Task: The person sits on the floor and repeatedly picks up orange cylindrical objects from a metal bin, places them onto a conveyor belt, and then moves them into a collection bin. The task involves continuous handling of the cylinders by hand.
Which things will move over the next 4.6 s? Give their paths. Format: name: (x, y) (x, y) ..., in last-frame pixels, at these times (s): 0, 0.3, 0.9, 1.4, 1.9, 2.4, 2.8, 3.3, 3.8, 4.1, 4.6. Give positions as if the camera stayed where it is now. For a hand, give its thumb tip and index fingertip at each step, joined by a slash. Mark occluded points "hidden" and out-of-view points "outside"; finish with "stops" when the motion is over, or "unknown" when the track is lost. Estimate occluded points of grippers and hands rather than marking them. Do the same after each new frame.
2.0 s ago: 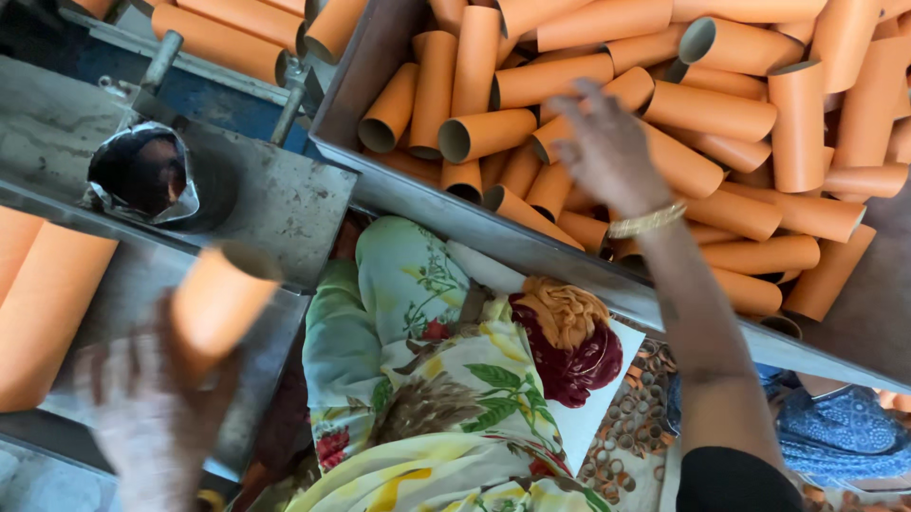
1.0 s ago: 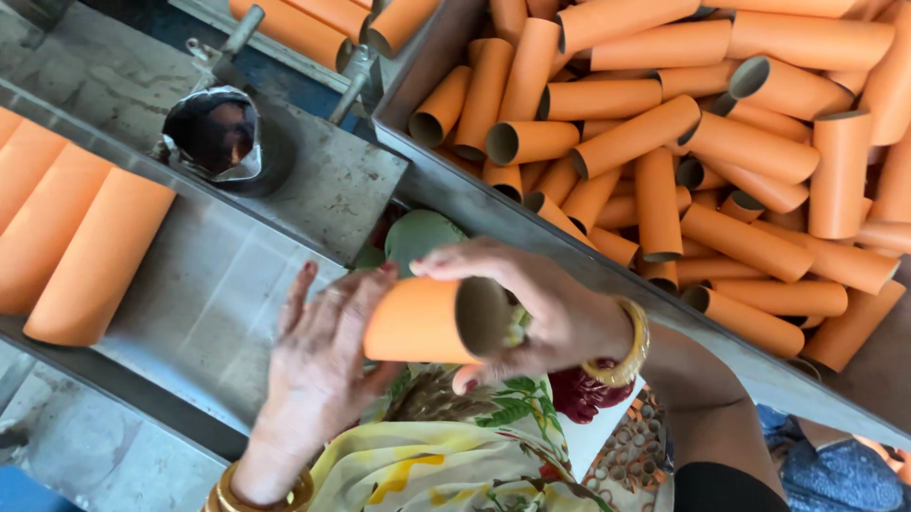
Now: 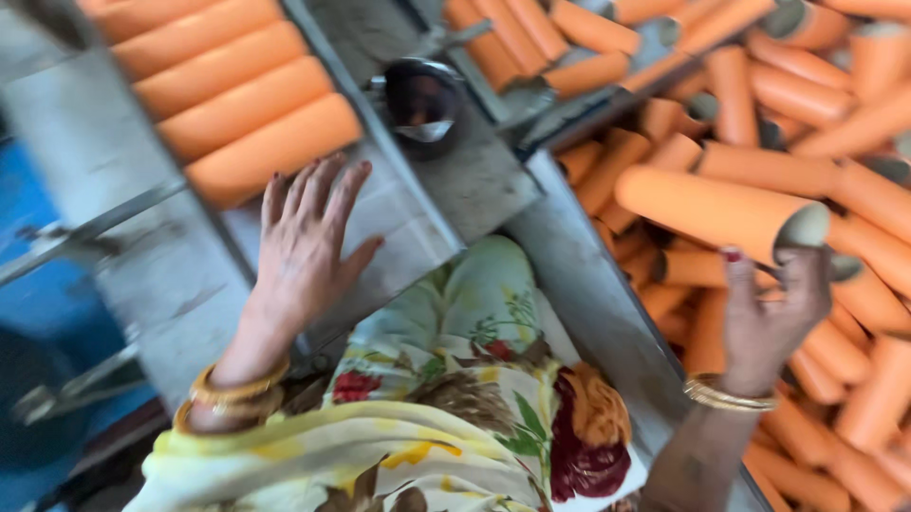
orange cardboard tube: (719, 213) (509, 308) (316, 169) (305, 160) (276, 130) (257, 112) stops
pair of orange cardboard tubes: hidden hidden hidden hidden (643, 206) (528, 208) (252, 216) (331, 152) (318, 123) (344, 91) (344, 91)
orange cardboard tube: hidden hidden hidden hidden hidden hidden hidden hidden (771, 157) (746, 153) (407, 192)
left hand: (378, 246)/(362, 166) (458, 332)/(488, 244) (327, 219)/(291, 157) (344, 218)/(312, 157) (335, 198)/(295, 141) (317, 220)/(269, 165) (354, 268)/(312, 183) (337, 238)/(304, 179) (335, 238)/(299, 177) (384, 259)/(356, 181) (380, 246)/(372, 161)
right hand: (725, 255)/(749, 268) (557, 322)/(557, 298) (676, 162)/(697, 137) (658, 154)/(664, 138) (679, 194)/(685, 184) (631, 203)/(653, 162) (371, 201)/(364, 140) (667, 181)/(670, 154) (766, 174)/(776, 166) (808, 214)/(816, 212) (625, 213)/(636, 187)

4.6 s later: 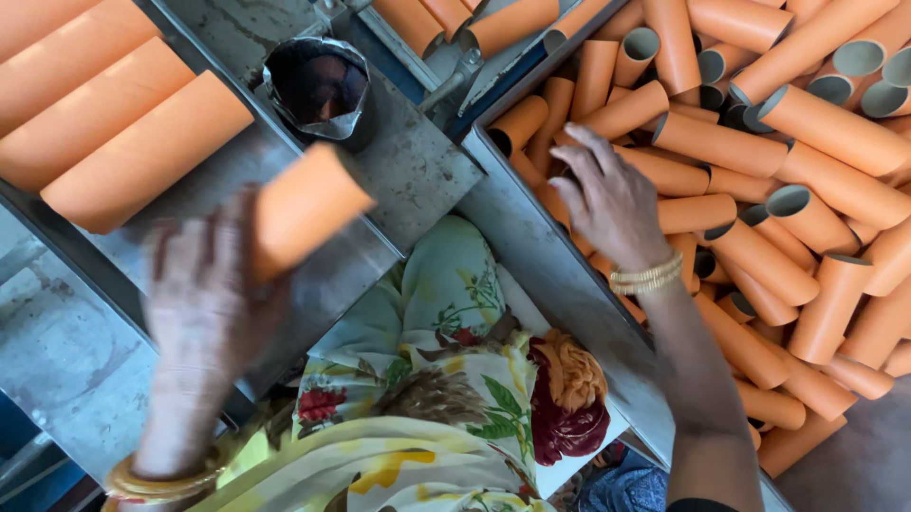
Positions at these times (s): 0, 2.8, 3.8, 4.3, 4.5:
orange cardboard tube: hidden (253, 242) (457, 265) stops
orange cardboard tube: hidden (783, 285) (367, 270) (192, 189) (212, 196)
left hand: (289, 276)/(249, 186) (210, 278)/(164, 216) (327, 308)/(319, 228) (184, 263)/(133, 213) (199, 255)/(151, 209)
right hand: (557, 191)/(565, 161) (657, 290)/(719, 265) (605, 261)/(616, 227) (649, 278)/(679, 252) (657, 274)/(689, 244)

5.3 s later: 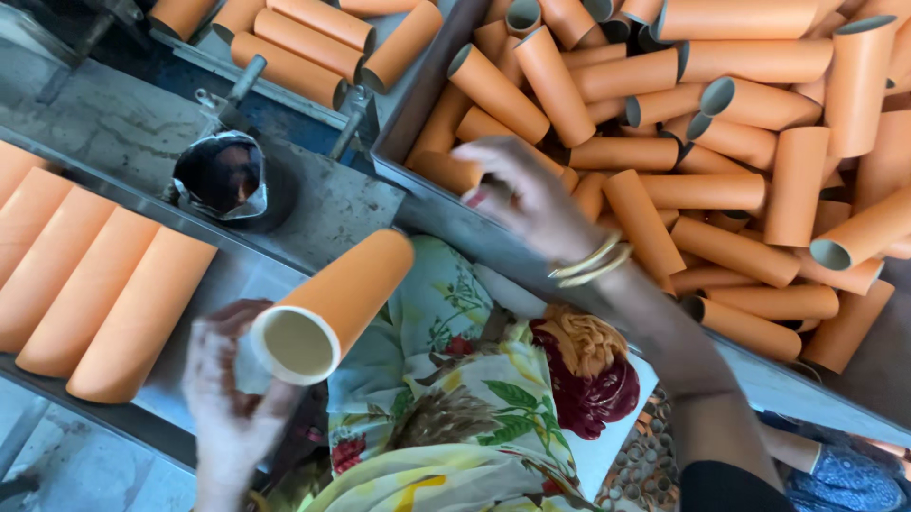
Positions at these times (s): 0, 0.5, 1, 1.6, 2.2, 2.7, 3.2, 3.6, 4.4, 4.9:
orange cardboard tube: (335, 306) outside stops
orange cardboard tube: hidden hidden (341, 335) (327, 340) (327, 340) (394, 300) (355, 411) (197, 367) (167, 307) (155, 312)
orange cardboard tube: hidden hidden (584, 160) (94, 346) outside stops
orange cardboard tube: hidden hidden hidden (446, 184) (456, 161) (351, 225) (125, 365) (125, 365) (76, 303) (51, 326)
orange cardboard tube: hidden hidden hidden hidden hidden hidden hidden hidden (451, 88) (491, 142)
left hand: (319, 359)/(271, 300) (365, 339)/(388, 286) (341, 354)/(320, 293) (198, 330)/(141, 266) (431, 388)/(432, 343) (406, 293)/(393, 271) (401, 416)/(383, 346) (244, 377)/(148, 297) (195, 332)/(106, 292) (192, 330)/(103, 298)
right hand: (465, 209)/(455, 161) (598, 181)/(629, 127) (596, 150)/(627, 118) (450, 196)/(448, 139) (478, 171)/(469, 134) (463, 221)/(452, 164) (241, 297)/(207, 245) (461, 144)/(466, 112) (463, 158)/(449, 82) (477, 158)/(494, 115)

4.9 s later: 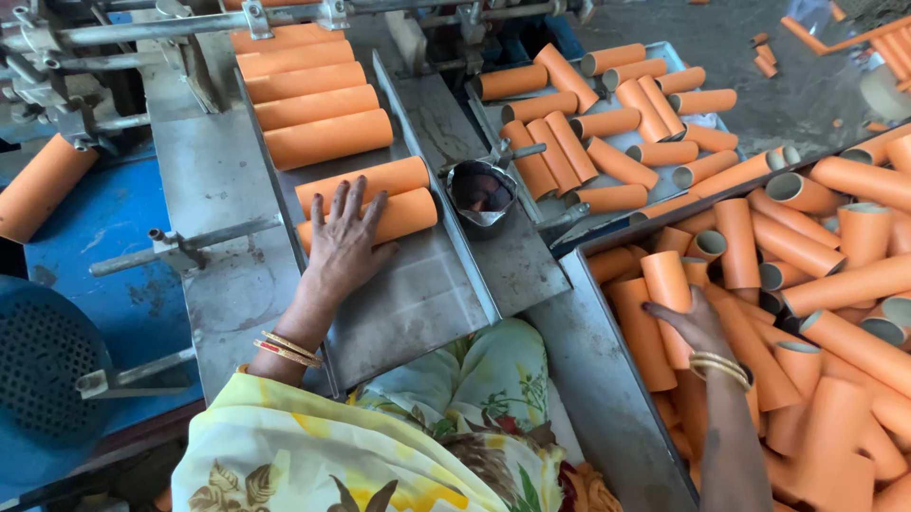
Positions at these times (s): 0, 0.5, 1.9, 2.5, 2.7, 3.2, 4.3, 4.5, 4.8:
orange cardboard tube: (373, 222) (334, 121) (334, 121) (334, 121) (334, 121) (334, 121) (334, 121) hidden hidden
orange cardboard tube: (363, 185) (361, 128) (361, 128) (361, 128) (361, 128) hidden hidden hidden hidden
orange cardboard tube: (670, 306) (625, 356) (362, 151) stops
orange cardboard tube: hidden hidden (777, 291) (364, 206) (365, 190) (372, 188) (347, 160) stops
pair of orange cardboard tubes: hidden hidden hidden hidden hidden (699, 344) (383, 235) (386, 231) (392, 218)
left hand: (395, 251)/(382, 192) (540, 394)/(574, 303) (496, 317)/(514, 245) (388, 229)/(387, 175) (366, 217)/(360, 173) (377, 202)/(357, 161) (405, 296)/(401, 212) (401, 282)/(393, 208) (403, 268)/(392, 200)
right hand: (643, 307)/(670, 291) (584, 380)/(626, 312) (727, 306)/(787, 295) (657, 277)/(656, 247) (635, 284)/(637, 273) (733, 334)/(737, 327) (435, 264)/(457, 214) (533, 282)/(549, 248) (704, 357)/(733, 342)

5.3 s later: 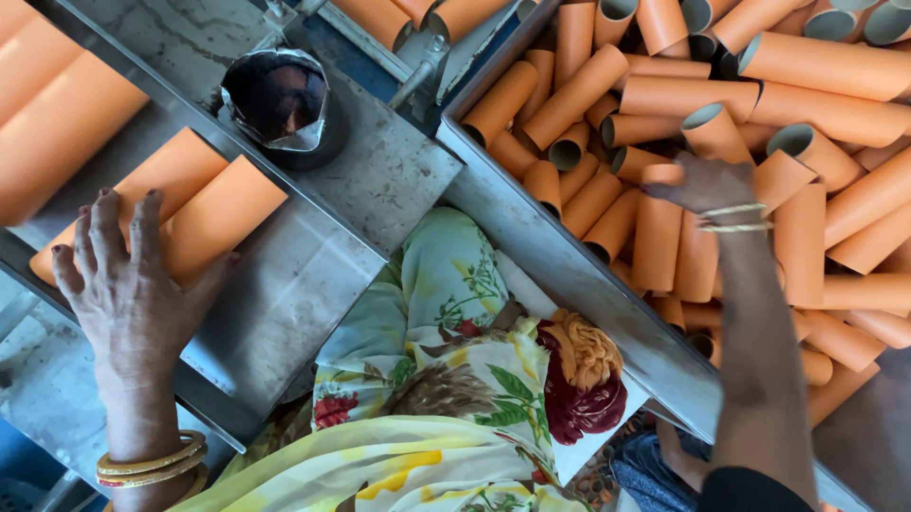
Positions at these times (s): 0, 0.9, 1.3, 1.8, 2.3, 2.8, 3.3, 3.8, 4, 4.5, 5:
pair of orange cardboard tubes: (174, 210) (74, 141) (74, 141) (74, 141) (74, 141) (74, 141) hidden hidden hidden hidden hidden
pair of orange cardboard tubes: (676, 239) (380, 210) (178, 226) (224, 208) (188, 204) (144, 186) (31, 165) stops
pair of orange cardboard tubes: hidden hidden (642, 181) (642, 181) (659, 172) (671, 144) (219, 280) (203, 228) (203, 227) (191, 229) (120, 177)
orange cardboard tube: hidden hidden hidden hidden hidden hidden hidden hidden hidden (610, 161) (557, 156)
orange cardboard tube: hidden hidden hidden hidden hidden hidden hidden (633, 216) (633, 216) (644, 216) (540, 314)
left hand: (231, 262)/(150, 207) (206, 287)/(114, 227) (251, 299)/(165, 211) (243, 288)/(143, 188) (210, 287)/(116, 220) (180, 257)/(84, 203) (230, 317)/(121, 233) (246, 299)/(158, 218) (243, 297)/(151, 218) (238, 294)/(142, 221) (300, 332)/(211, 244)
right hand: (651, 196)/(683, 174) (525, 182)/(516, 154) (255, 224)/(239, 150) (645, 179)/(671, 144) (679, 191)/(689, 187) (719, 164)/(722, 160) (337, 225)/(327, 203) (426, 190)/(422, 153) (600, 132)/(624, 100) (635, 152)/(665, 122) (602, 239)/(633, 168)

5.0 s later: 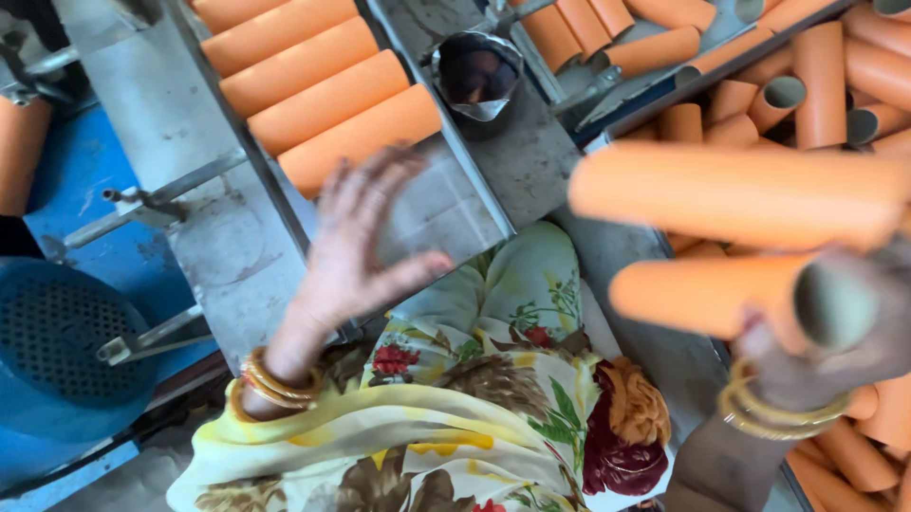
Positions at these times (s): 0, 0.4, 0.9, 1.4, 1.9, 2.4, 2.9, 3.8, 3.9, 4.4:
orange cardboard tube: (740, 192) (460, 205) (384, 135) (384, 135) (384, 135) (384, 135) (384, 135) hidden hidden hidden
orange cardboard tube: (733, 299) (647, 311) (673, 316) (422, 165) (449, 178) (508, 132) stops
orange cardboard tube: hidden (791, 318) (791, 318) (760, 314) (889, 228) (486, 211) (400, 178) (367, 147) stops
orange cardboard tube: (695, 159) (695, 159) (695, 159) (695, 159) (695, 159) (695, 159) (713, 159) (429, 209) (385, 191) (370, 182)
left hand: (444, 266)/(413, 166) (429, 262)/(425, 170) (531, 365)/(568, 260) (390, 218)/(376, 145) (455, 250)/(445, 163) (436, 259)/(444, 177) (374, 220)/(360, 175) (420, 252)/(415, 181) (380, 236)/(367, 173) (349, 231)/(336, 188)
right hand: (753, 283)/(808, 229) (597, 320)/(624, 269) (621, 359)/(643, 276) (742, 296)/(800, 266) (814, 239)/(897, 220) (689, 217)/(699, 173) (731, 202)/(749, 176) (696, 268)/(709, 241) (682, 290)/(689, 260) (670, 301)/(664, 264)

